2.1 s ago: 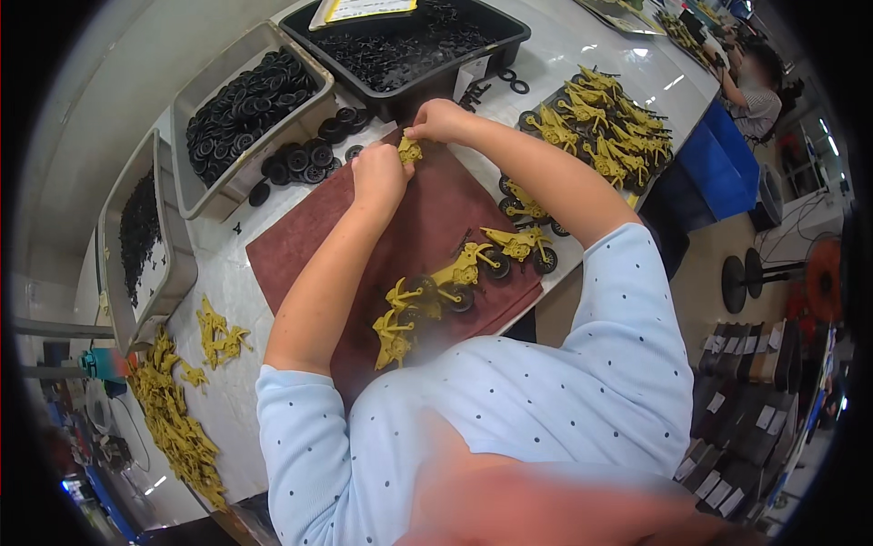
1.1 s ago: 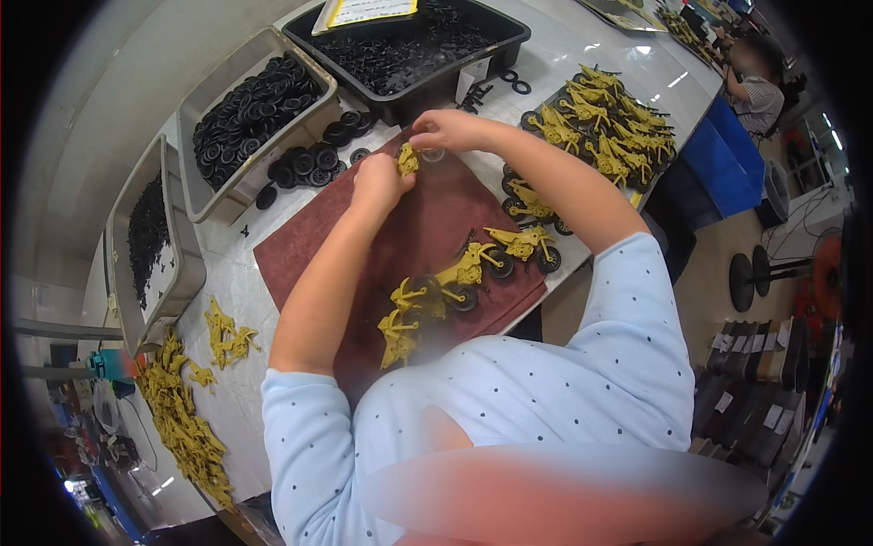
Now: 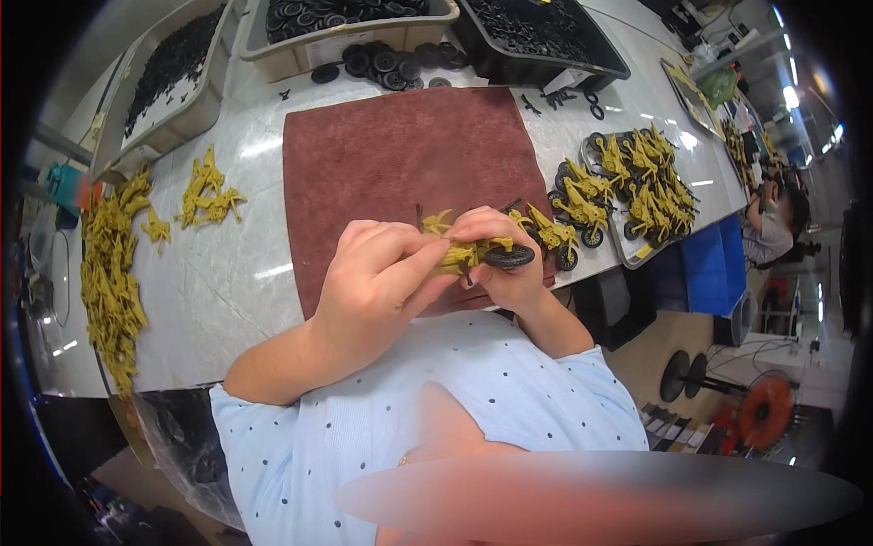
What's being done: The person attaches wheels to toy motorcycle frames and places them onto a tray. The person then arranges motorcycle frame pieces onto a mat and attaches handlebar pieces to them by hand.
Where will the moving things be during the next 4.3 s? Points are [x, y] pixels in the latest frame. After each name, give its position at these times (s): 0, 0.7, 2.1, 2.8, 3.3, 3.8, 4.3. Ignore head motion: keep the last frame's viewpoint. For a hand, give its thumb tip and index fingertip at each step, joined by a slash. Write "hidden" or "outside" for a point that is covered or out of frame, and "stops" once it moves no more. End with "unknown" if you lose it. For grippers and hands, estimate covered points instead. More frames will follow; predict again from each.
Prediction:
yellow toy motorcycle: [467, 255] [460, 254] [420, 241] [420, 245] [420, 248] [439, 246] [545, 224]
left hand: [438, 282]/[441, 247] [428, 287]/[430, 251] [382, 259]/[363, 181] [405, 267]/[396, 224] [405, 265]/[400, 235] [421, 261]/[429, 237] [422, 296]/[418, 205]
right hand: [456, 292]/[459, 237] [449, 287]/[463, 232] [451, 245]/[439, 208] [431, 271]/[438, 225] [432, 263]/[439, 228] [446, 250]/[444, 223] [572, 231]/[554, 225]

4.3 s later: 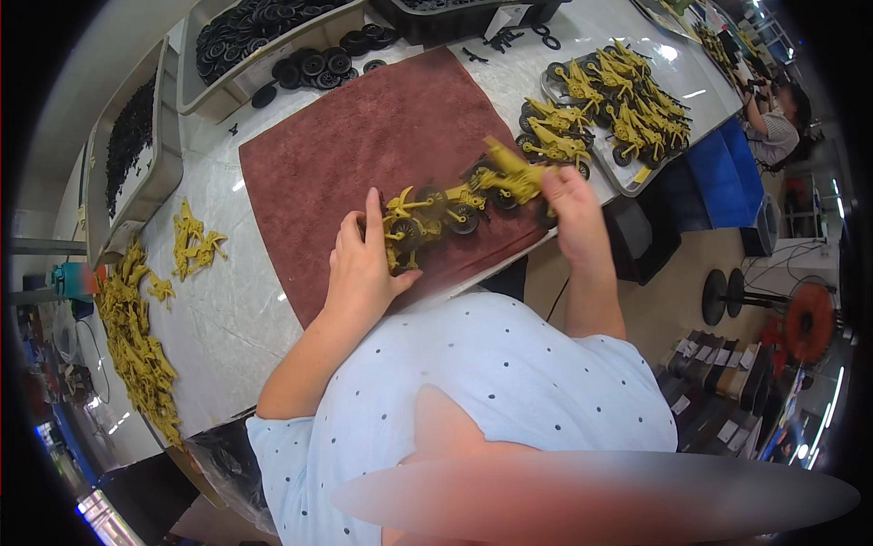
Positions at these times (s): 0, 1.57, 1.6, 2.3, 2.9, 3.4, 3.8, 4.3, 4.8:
bunch of yellow toy motorcycles: [412, 225] [401, 226] [399, 225] [398, 211] [491, 141] [603, 134] [598, 133] [612, 140] [603, 137]
left hand: [412, 280]/[378, 192] [408, 259]/[397, 184] [406, 262]/[395, 188] [412, 257]/[402, 178] [447, 259]/[405, 113] [426, 210]/[391, 119] [442, 201]/[464, 139] [585, 149]/[612, 123] [583, 80]/[595, 64]
right hand: [546, 172]/[528, 171] [430, 209]/[442, 193] [421, 213]/[433, 199] [402, 244]/[389, 202] [539, 190]/[522, 128] [622, 151]/[634, 137] [623, 139]/[637, 139] [638, 143]/[642, 142] [638, 145]/[640, 145]

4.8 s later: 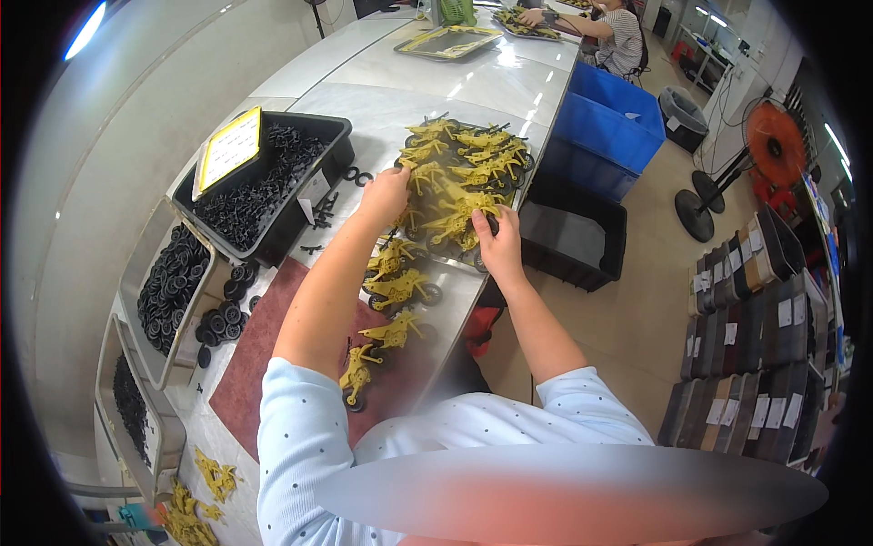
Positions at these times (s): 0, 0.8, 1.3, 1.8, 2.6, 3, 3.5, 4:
bunch of yellow toy motorcycles: [461, 218] [476, 242] stops
yellow toy motorcycle: [357, 370] [357, 370] [357, 370] [357, 370] [360, 361] [339, 348] [401, 335] [393, 329]
yellow toy motorcycle: [398, 288] [398, 288] [398, 288] [398, 287] [398, 285] [413, 312] hidden hidden
left hand: [406, 190]/[408, 166] [444, 223]/[455, 177] [449, 255]/[475, 220] [453, 250]/[470, 234] [371, 390]/[341, 348] [350, 369]/[326, 331] [403, 359]/[395, 318] [381, 369]/[336, 318]
right hand: [476, 213]/[485, 206] [546, 230]/[530, 229] [522, 210]/[505, 213] [484, 180]/[497, 194] [408, 285]/[418, 242] [417, 317]/[416, 289] [411, 340]/[401, 300] [405, 307]/[396, 295]

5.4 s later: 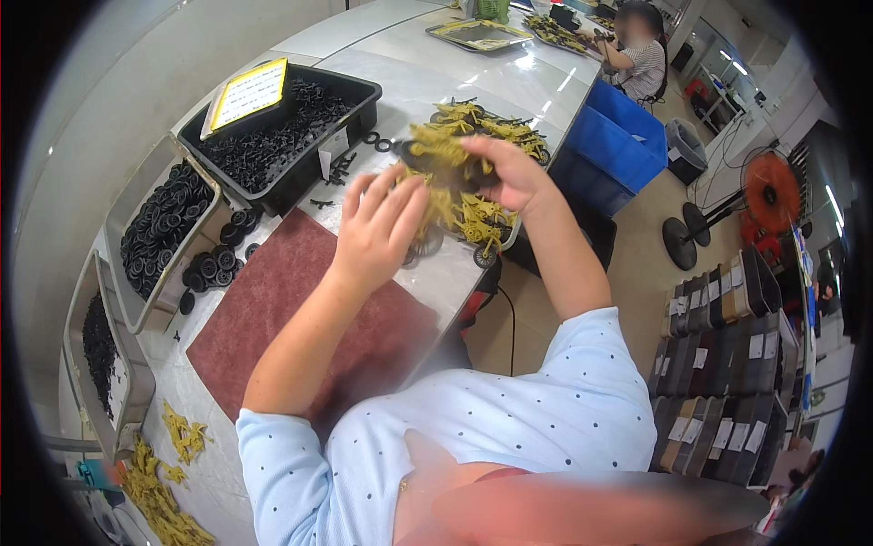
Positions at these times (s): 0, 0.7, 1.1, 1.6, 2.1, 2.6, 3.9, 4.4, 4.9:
bunch of yellow toy motorcycles: [482, 225] [482, 225] [482, 225] [488, 233] [481, 207] [467, 222] [485, 214] [473, 224] [475, 210]
yellow toy motorcycle: [443, 154] [488, 125] [482, 124] [501, 132] [501, 132] [501, 132] hidden hidden hidden
left hand: [413, 213]/[420, 186] [438, 213]/[435, 165] [443, 222]/[442, 162] [407, 268]/[390, 215] [385, 262]/[393, 199] [369, 254]/[380, 193] [358, 239]/[392, 183] [378, 240]/[410, 182] [380, 247]/[408, 186]
right hand: [466, 138]/[449, 143] [497, 114]/[500, 121] [491, 125]/[522, 116] [498, 251]/[518, 225] [502, 216]/[511, 205] [480, 234]/[491, 212] [421, 222]/[418, 197] [468, 229]/[465, 212] [474, 219]/[472, 196]

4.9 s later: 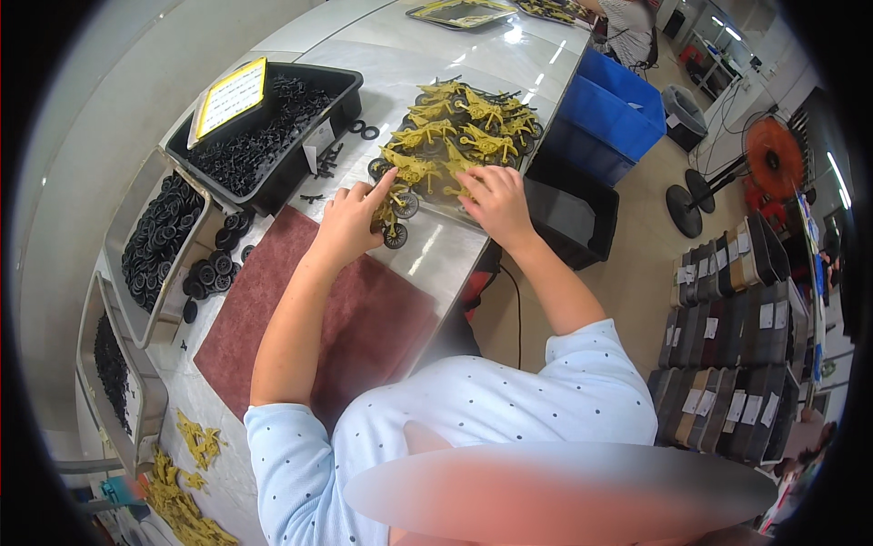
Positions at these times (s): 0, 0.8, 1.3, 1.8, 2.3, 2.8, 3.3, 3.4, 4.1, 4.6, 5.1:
pair of yellow toy motorcycles: [391, 212] [440, 166] [448, 132] [471, 137] [474, 145] [450, 140] [444, 135] [442, 134] hidden hidden hidden
left hand: [373, 238]/[395, 174] [427, 201]/[448, 133] [374, 189]/[378, 149] [360, 205]/[365, 173] [367, 215]/[376, 193] [363, 235]/[372, 215] [381, 298]/[394, 277] [378, 331]/[390, 312] [336, 407]/[306, 369] [339, 438]/[315, 411] [230, 422]/[199, 410]
right hand: [466, 200]/[462, 177] [439, 170]/[434, 159] [442, 130]/[457, 125] [481, 141]/[502, 152] [485, 157]/[508, 152] [431, 139]/[434, 120] [427, 134]/[426, 119] [430, 130]/[428, 117] [417, 157]/[408, 140] [366, 370]/[332, 357] [357, 368]/[335, 352]

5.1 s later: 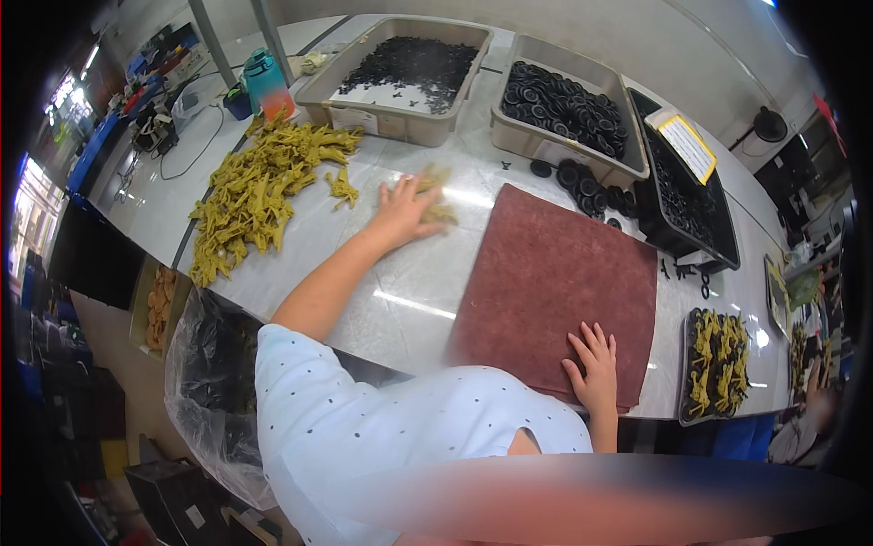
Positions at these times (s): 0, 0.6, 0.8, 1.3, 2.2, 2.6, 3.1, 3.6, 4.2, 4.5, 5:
small yellow plastic piece: [342, 188] [364, 189] [385, 172] [423, 177] hidden hidden hidden hidden hidden hidden hidden
yellow motorcycle frame piece: hidden hidden hidden hidden [466, 245] [501, 270] [510, 278] [512, 283] [516, 283] [542, 260] [513, 213]
yellow motorcycle frame piece: hidden hidden hidden hidden [449, 265] [484, 290] [500, 298] [505, 291] [510, 272] [444, 251] [441, 220]
left hand: [436, 228]/[435, 187] [385, 206]/[380, 194] [389, 188]/[390, 176] [333, 132]/[320, 117] [457, 219]/[480, 211] [514, 266]/[515, 262] [513, 271]/[512, 262] [502, 270]/[499, 261] [515, 285]/[508, 274] [449, 231]/[453, 231] [433, 240]/[443, 221]

